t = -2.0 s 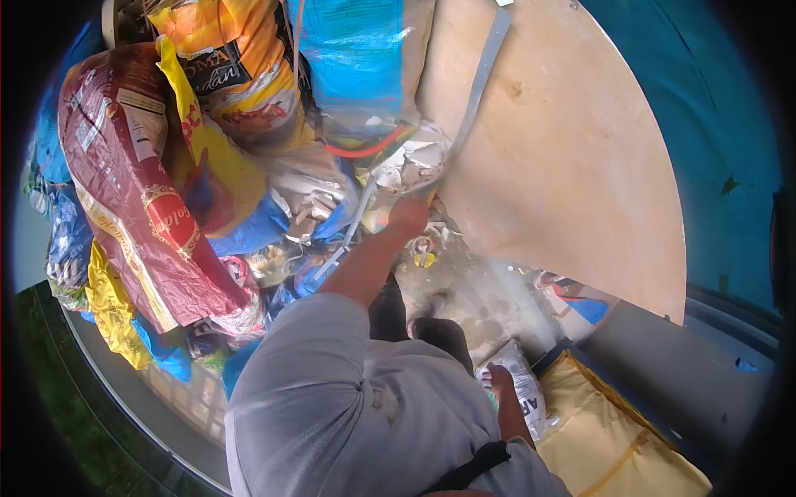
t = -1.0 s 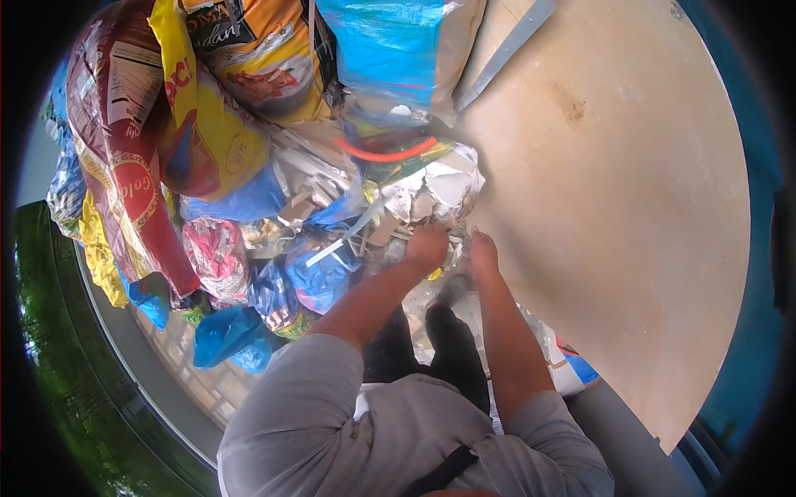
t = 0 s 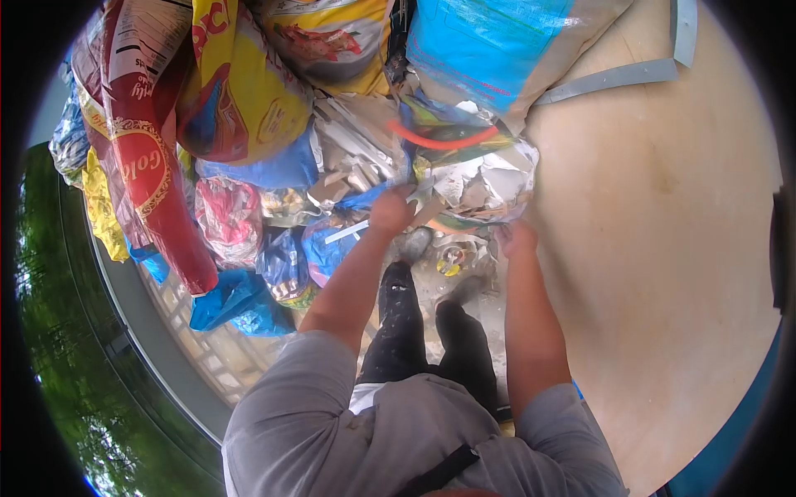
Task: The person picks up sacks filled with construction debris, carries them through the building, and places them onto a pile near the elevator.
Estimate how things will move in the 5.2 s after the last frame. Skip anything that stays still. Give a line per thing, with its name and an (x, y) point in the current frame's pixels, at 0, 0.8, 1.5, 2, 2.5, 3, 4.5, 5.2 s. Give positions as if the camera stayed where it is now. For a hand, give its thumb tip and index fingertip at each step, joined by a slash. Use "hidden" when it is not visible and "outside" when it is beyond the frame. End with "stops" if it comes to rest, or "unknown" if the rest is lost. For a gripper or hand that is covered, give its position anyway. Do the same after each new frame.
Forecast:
green and yellow sack of plasterboard debris: (475, 180) (472, 194) (475, 235) (481, 245) (501, 311) (506, 449) (665, 454) (745, 400)
grey metal strip with white crosspiece: (398, 209) (293, 219) hidden hidden hidden hidden hidden hidden
left hand: (414, 202)/(411, 188) (274, 215)/(272, 213) (432, 195)/(431, 190) (445, 181)/(438, 177) (475, 244)/(470, 234) (519, 393)/(518, 381) (676, 424)/(675, 419) (746, 373)/(746, 372)
right hand: (508, 223)/(506, 218) (515, 225)/(504, 216) (502, 273)/(493, 260) (507, 287)/(499, 273) (513, 350)/(507, 332) (495, 453)/(498, 441) (645, 468)/(648, 461) (735, 408)/(733, 409)

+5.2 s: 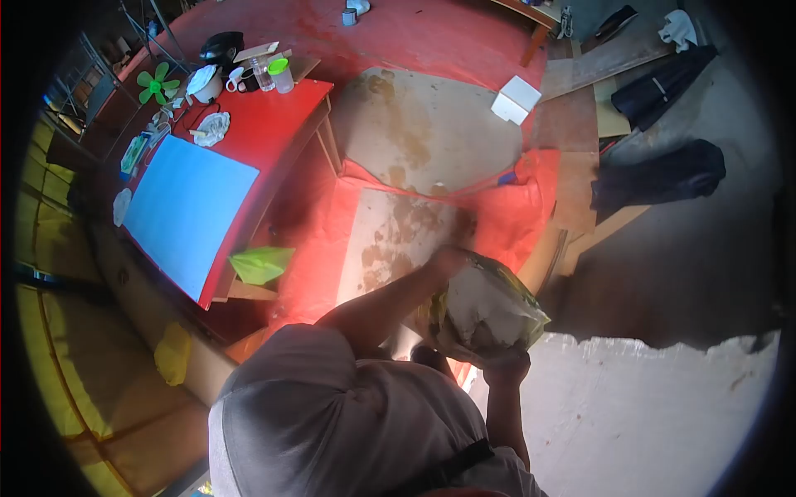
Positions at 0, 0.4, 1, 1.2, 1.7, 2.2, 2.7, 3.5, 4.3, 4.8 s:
green and yellow sack of plasterboard debris: (485, 308) (501, 167) (460, 40) (436, 17) outside outside outside outside outside outside
left hand: (464, 262)/(468, 258) (484, 142)/(486, 143) (444, 34)/(442, 36) (420, 9)/(420, 12) outside outside outside outside outside outside
right hand: (494, 341)/(511, 334) (516, 184)/(529, 181) (466, 47)/(479, 45) (444, 25)/(456, 24) outside outside outside outside outside outside

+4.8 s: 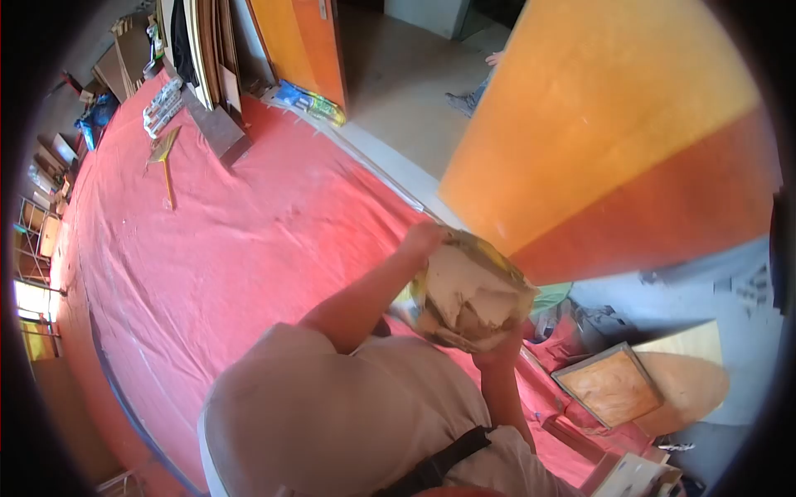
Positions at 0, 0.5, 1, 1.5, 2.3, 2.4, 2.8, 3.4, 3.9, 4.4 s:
green and yellow sack of plasterboard debris: (470, 292) (404, 100) (416, 56) (447, 50) (409, 50) (411, 46) (416, 47) (413, 61) (412, 53) (417, 35)
left hand: (444, 238)/(449, 236) (369, 90)/(371, 85) (397, 47)/(400, 49) (431, 48)/(429, 51) (373, 46)/(365, 52) (371, 43)/(366, 51) (372, 60)/(366, 58) (376, 68)/(374, 72) (369, 52)/(370, 56) (366, 38)/(366, 40)
right hand: (517, 309)/(501, 294) (442, 91)/(425, 89) (442, 48)/(430, 47) (468, 39)/(461, 43) (446, 44)/(436, 52) (445, 39)/(435, 47) (446, 28)/(437, 37) (445, 47)/(435, 50) (443, 45)/(433, 48) (441, 20)/(430, 27)

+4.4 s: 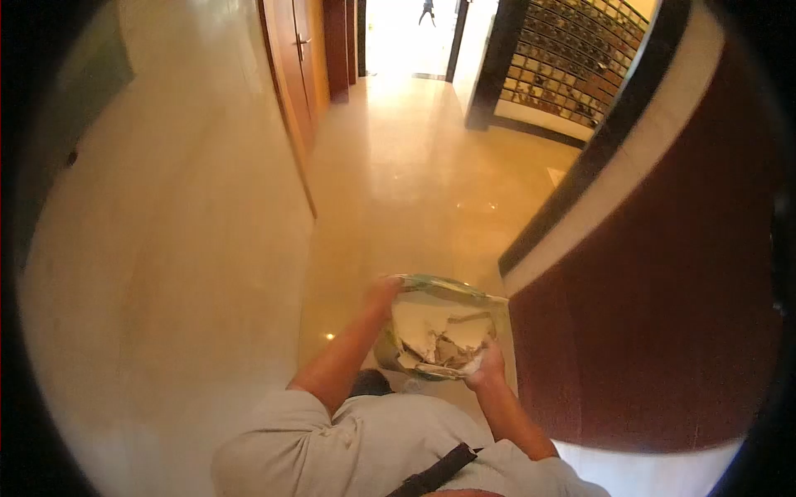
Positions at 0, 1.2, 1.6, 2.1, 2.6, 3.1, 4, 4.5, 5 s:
green and yellow sack of plasterboard debris: (442, 328) (369, 266) (373, 187) (403, 150) (404, 130) (392, 76) (85, 280) (62, 312) (63, 275)
left hand: (399, 285)/(400, 285) (299, 275)/(300, 273) (315, 185)/(316, 183) (355, 125)/(357, 128) (370, 118)/(371, 110) (344, 70)/(347, 67) (45, 276)/(51, 274) unknown
right hand: (484, 334)/(470, 328) (409, 238)/(401, 255) (410, 168)/(400, 183) (445, 145)/(432, 149) (453, 119)/(438, 127) (444, 61)/(428, 74) (117, 250)/(131, 283) (85, 294)/(102, 324) (82, 286)/(100, 306)

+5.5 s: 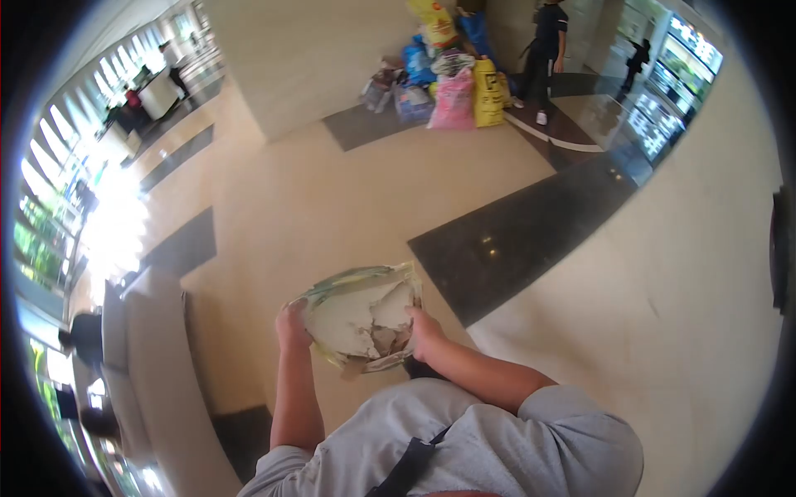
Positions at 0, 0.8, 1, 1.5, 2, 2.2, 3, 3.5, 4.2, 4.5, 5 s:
green and yellow sack of plasterboard debris: (361, 319) (481, 247) (511, 234) (553, 159) (573, 100) (578, 84) (569, 44) (528, 29) (492, 54) stops
left hand: (302, 306)/(303, 302) (454, 178)/(464, 170) (494, 167)/(503, 160) (533, 114)/(540, 111) (565, 58)/(565, 59) (564, 50)/(562, 50) (556, 25)/(556, 25) (517, 17)/(515, 17) (505, 44)/(498, 43) (503, 51)/(497, 51) (514, 42)/(513, 43)
right hand: (409, 308)/(404, 314) (528, 247)/(518, 239) (558, 228)/(549, 222) (588, 130)/(581, 128) (595, 80)/(589, 80) (599, 63)/(592, 63) (582, 28)/(578, 28) (541, 8)/(538, 9) (488, 25)/(488, 30) (500, 18)/(497, 22) (575, 42)/(579, 47)

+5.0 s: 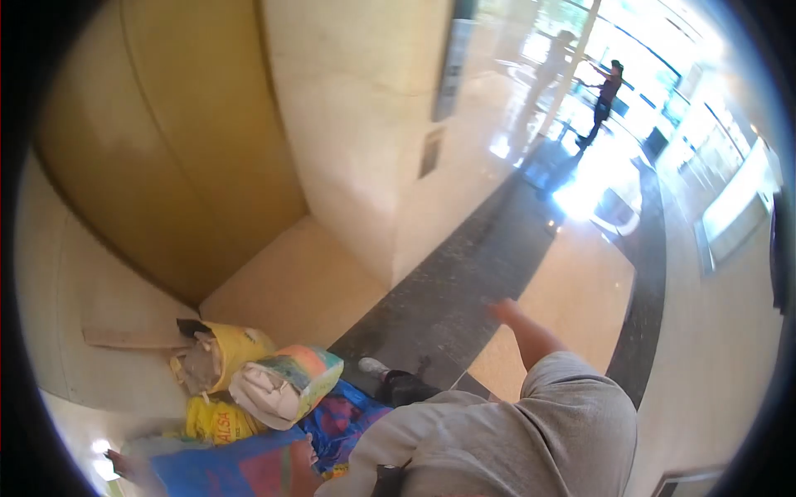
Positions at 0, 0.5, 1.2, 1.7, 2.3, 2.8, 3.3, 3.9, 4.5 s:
left hand: (307, 436)/(308, 440) (378, 462)/(372, 471) (492, 459)/(486, 470) outside outside outside outside unknown
right hand: (489, 307)/(499, 315) (535, 448)/(534, 448) (601, 422)/(600, 430) (611, 446)/(613, 450) (624, 478)/(626, 474) (633, 469)/(634, 469) (631, 478)/(634, 477) outside outside

